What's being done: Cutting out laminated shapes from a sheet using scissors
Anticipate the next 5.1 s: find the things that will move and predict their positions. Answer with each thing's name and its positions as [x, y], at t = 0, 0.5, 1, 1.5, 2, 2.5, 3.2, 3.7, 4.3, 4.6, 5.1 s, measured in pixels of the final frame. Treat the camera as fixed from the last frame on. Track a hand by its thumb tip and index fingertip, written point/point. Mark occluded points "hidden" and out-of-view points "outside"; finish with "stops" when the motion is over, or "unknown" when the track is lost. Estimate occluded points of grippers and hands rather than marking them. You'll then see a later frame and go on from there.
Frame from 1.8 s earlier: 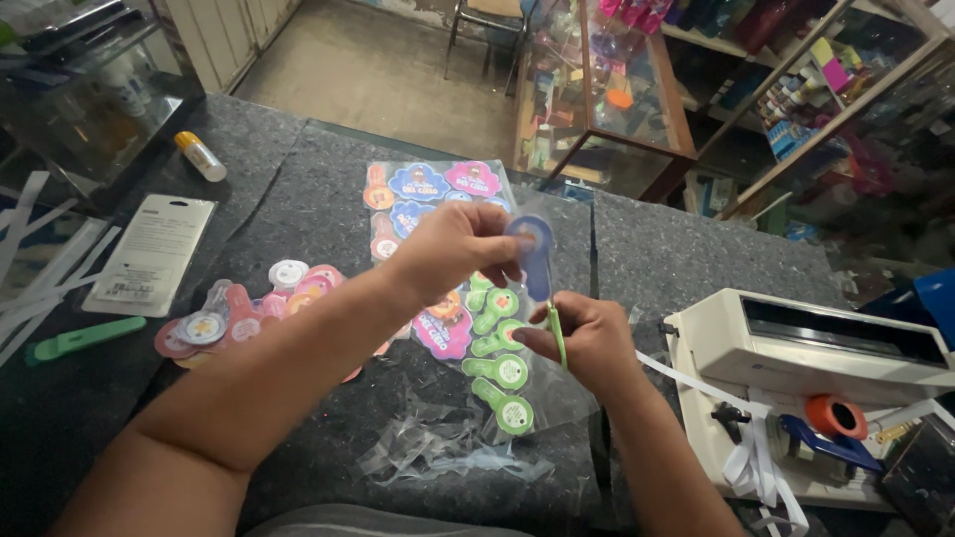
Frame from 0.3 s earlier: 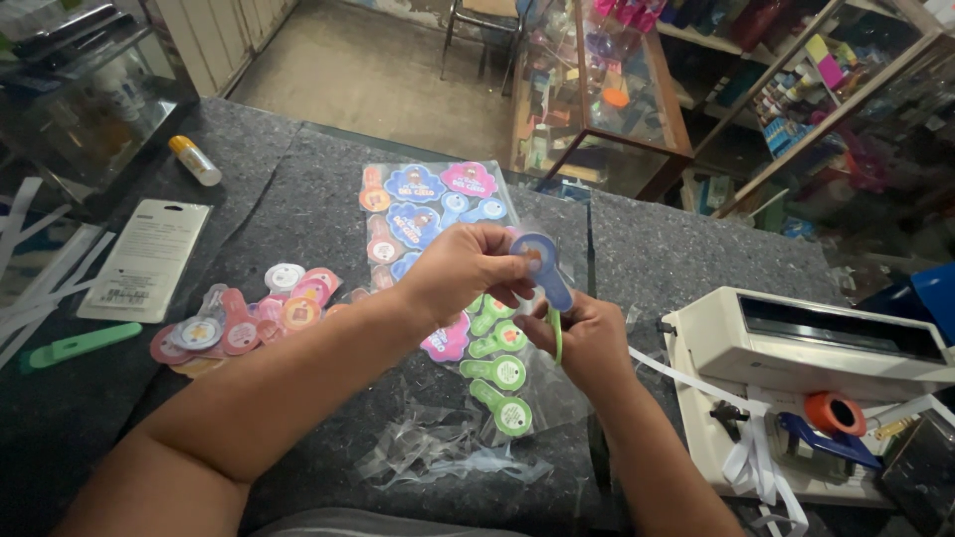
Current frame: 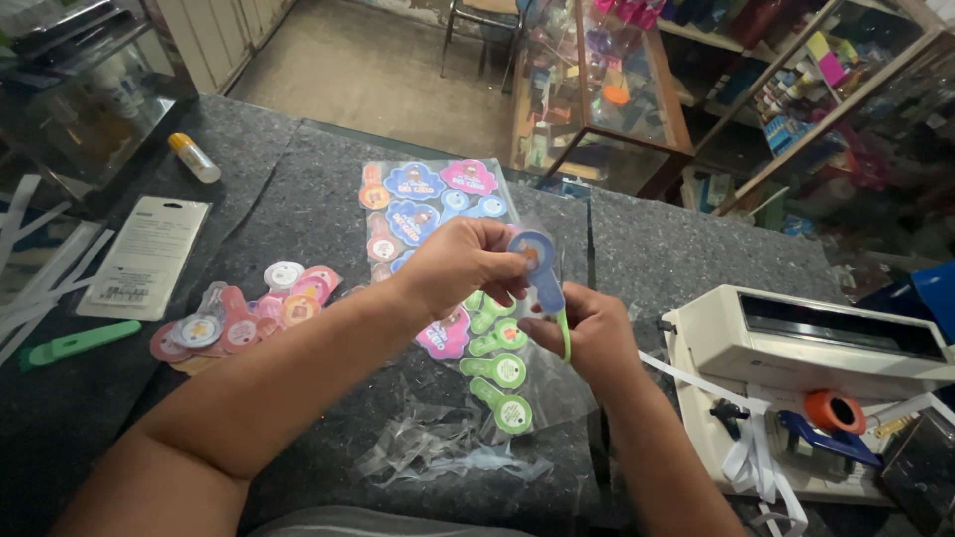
blue laminated spoon-shaped cutout: [540, 267] [539, 280] [535, 280] [527, 276] [523, 273] [513, 287] [507, 277] [505, 269] [508, 274] [509, 272] [507, 264]
left hand: [533, 267]/[524, 269] [539, 278]/[522, 281] [530, 278]/[518, 282] [520, 277]/[518, 275] [519, 271]/[518, 272] [504, 282]/[508, 282] [504, 274]/[505, 275] [502, 268]/[501, 268] [508, 274]/[503, 273] [508, 272]/[505, 272] [501, 263]/[498, 265]
right hand: [517, 320]/[536, 312] [510, 328]/[523, 301] [509, 327]/[530, 315] [522, 333]/[537, 324] [524, 330]/[541, 326] [521, 340]/[532, 325] stops

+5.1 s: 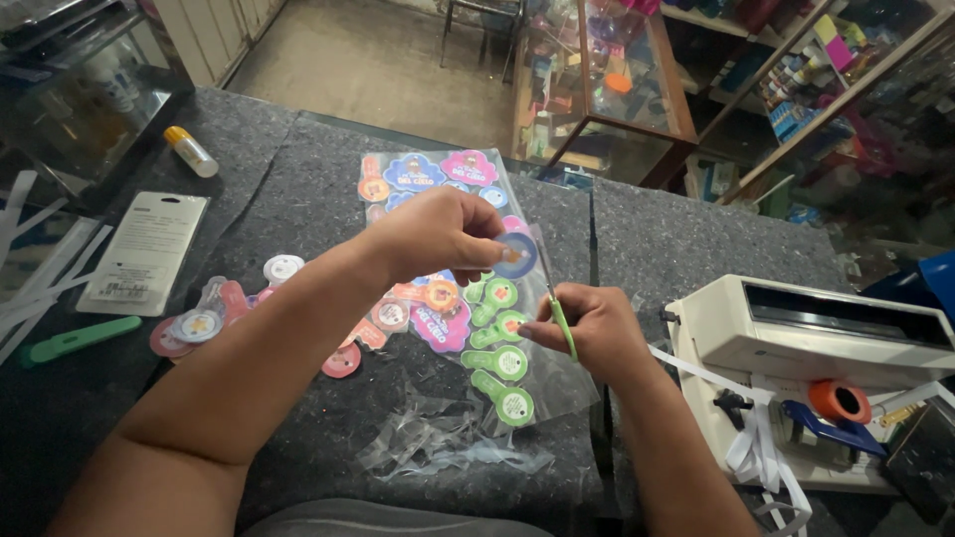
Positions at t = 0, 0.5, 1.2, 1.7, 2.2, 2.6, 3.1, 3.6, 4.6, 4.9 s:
blue laminated spoon-shaped cutout: [507, 255] [523, 226] [518, 234] [515, 232] [515, 236] [515, 244] [510, 246] [502, 251] [504, 256] [503, 261]
left hand: [501, 254]/[498, 256] [510, 229]/[516, 213] [532, 255]/[519, 264] [526, 250]/[511, 267] [527, 255]/[512, 264] [515, 265]/[507, 270] [513, 266]/[495, 272] [495, 268]/[486, 272] [491, 266]/[482, 281] [495, 265]/[479, 284]
right hand: [521, 331]/[537, 322] [521, 313]/[540, 314] [505, 315]/[524, 300] [507, 317]/[528, 310] [512, 324]/[531, 311] [512, 329]/[531, 314] [510, 331]/[530, 320] [512, 341]/[529, 328] [514, 348]/[533, 334] [513, 351]/[530, 334]

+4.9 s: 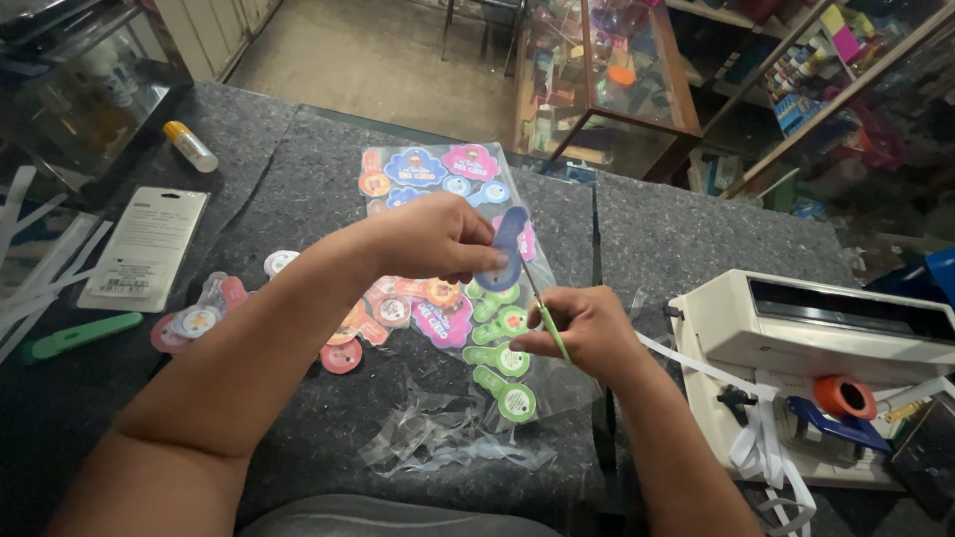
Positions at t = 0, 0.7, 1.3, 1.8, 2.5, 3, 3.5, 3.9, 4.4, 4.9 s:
green-handled scissors: [542, 310] [545, 311] [549, 314] [551, 317] [559, 320] [558, 319] [555, 313] [554, 309] [552, 312] [560, 322]
blue laminated spoon-shaped cutout: [503, 255] [504, 257] [526, 274] [536, 270] [541, 272] [541, 270] [533, 271] [531, 271] [526, 282] [539, 280]
left hand: [495, 259]/[479, 279] [495, 261]/[481, 280] [518, 279]/[495, 295] [533, 274]/[504, 297] [542, 276]/[510, 303] [543, 277]/[511, 300] [531, 276]/[503, 295] [522, 256]/[520, 266] [516, 262]/[521, 271] [527, 265]/[521, 277]
right hand: [514, 346]/[531, 329] [518, 344]/[535, 329] [513, 353]/[523, 324] [511, 338]/[522, 315] [513, 335]/[528, 313] [499, 328]/[519, 309] [512, 332]/[532, 313] [514, 334]/[532, 315] [513, 344]/[531, 322] [516, 335]/[533, 314]

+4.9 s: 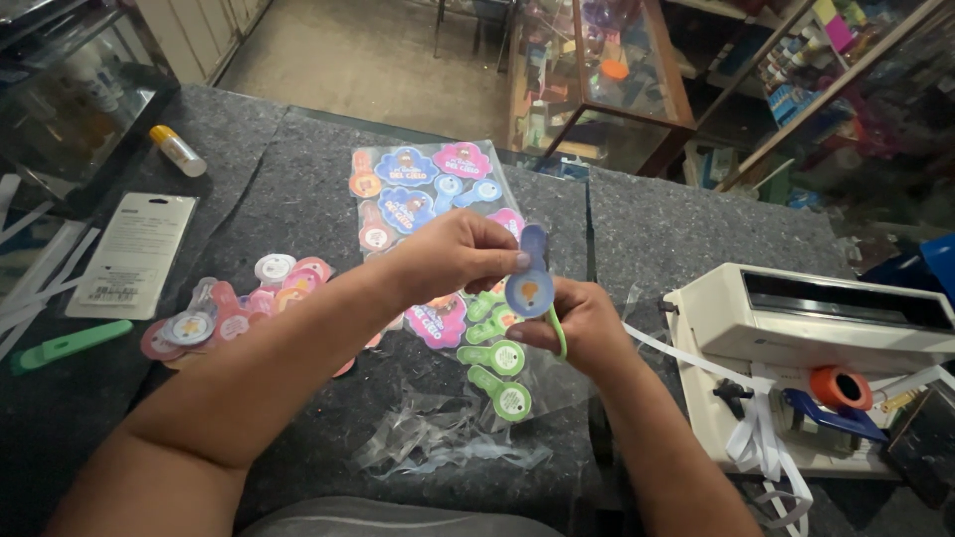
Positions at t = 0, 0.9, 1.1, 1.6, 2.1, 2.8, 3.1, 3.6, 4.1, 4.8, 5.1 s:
green-handled scissors: [552, 321] [554, 328] [554, 327] [563, 332] [552, 319] [543, 317] [545, 319] [552, 337] [555, 289] [544, 314] [545, 317]
blue laminated spoon-shaped cutout: [530, 279] [548, 278] [547, 277] [538, 290] [525, 303] [513, 311] [518, 312] [543, 308] [541, 310] [515, 320] [509, 315]
left hand: [518, 264]/[511, 276] [533, 270]/[521, 286] [532, 270]/[521, 287] [526, 280]/[517, 293] [512, 294]/[504, 303] [502, 298]/[497, 310] [511, 300]/[504, 310] [525, 299]/[506, 311] [529, 299]/[514, 314] [514, 305]/[497, 312] [507, 299]/[490, 305]
right hand: [509, 334]/[525, 313] [500, 333]/[519, 308] [499, 332]/[519, 307] [508, 340]/[539, 312] [509, 348]/[514, 305] [505, 355]/[513, 322] [503, 346]/[507, 306] [491, 348]/[507, 311] [520, 331]/[526, 295] [506, 346]/[509, 306] [504, 343]/[509, 307]

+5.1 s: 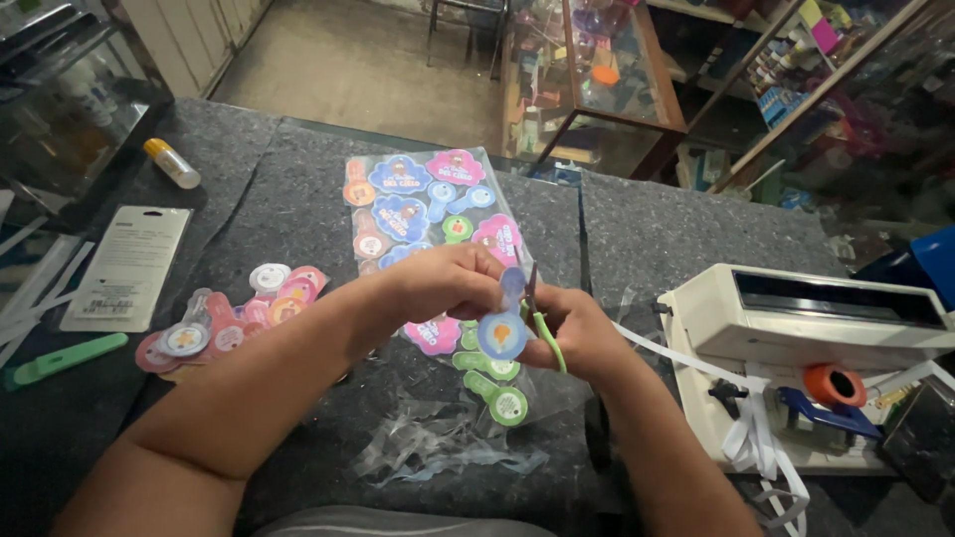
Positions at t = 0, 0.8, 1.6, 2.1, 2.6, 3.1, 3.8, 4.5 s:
blue laminated spoon-shaped cutout: [504, 321] [505, 319] [492, 321] [479, 303] [466, 300] [450, 296] [423, 251] hidden
left hand: [502, 306]/[485, 311] [506, 305]/[485, 313] [494, 308]/[479, 312] [478, 286]/[468, 295] [471, 284]/[463, 295] [462, 286]/[452, 295] [437, 233]/[437, 234] [267, 278]/[248, 277]
right hand: [500, 349]/[504, 313] [496, 344]/[504, 312] [503, 348]/[513, 330] [504, 341]/[519, 327] [503, 350]/[516, 334] [507, 358]/[523, 343] [511, 333]/[533, 306] [503, 345]/[522, 319]

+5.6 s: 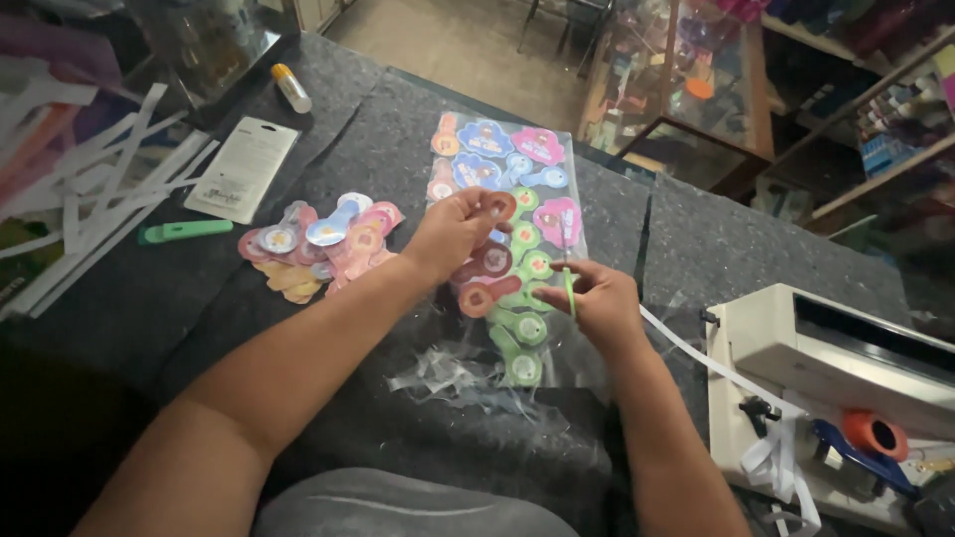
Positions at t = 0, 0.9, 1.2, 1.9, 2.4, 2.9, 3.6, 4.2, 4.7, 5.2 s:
green-handled scissors: [569, 280] [596, 267] [602, 261] [540, 297] [531, 293] [533, 292] [532, 287] [532, 285] [536, 284] [541, 283]
laminated piece with three orange and red shapes: [488, 257] [525, 268] [506, 226] [474, 204] [485, 213] [485, 209] [487, 216] [489, 220] [495, 226] [500, 227]
left hand: [498, 206]/[496, 208] [533, 263]/[532, 258] [514, 240]/[516, 237] [488, 209]/[490, 231] [493, 222]/[500, 236] [495, 213]/[509, 228] [501, 214]/[515, 233] [526, 224]/[530, 254] [512, 231]/[513, 259] [509, 236]/[514, 254]
right hand: [541, 291]/[557, 267] [565, 266]/[574, 272] [565, 262]/[576, 256] [516, 330]/[526, 314] [502, 321]/[514, 312] [503, 319]/[518, 314] [498, 317]/[515, 308] [494, 307]/[511, 297] [502, 304]/[521, 289] [506, 305]/[527, 290]

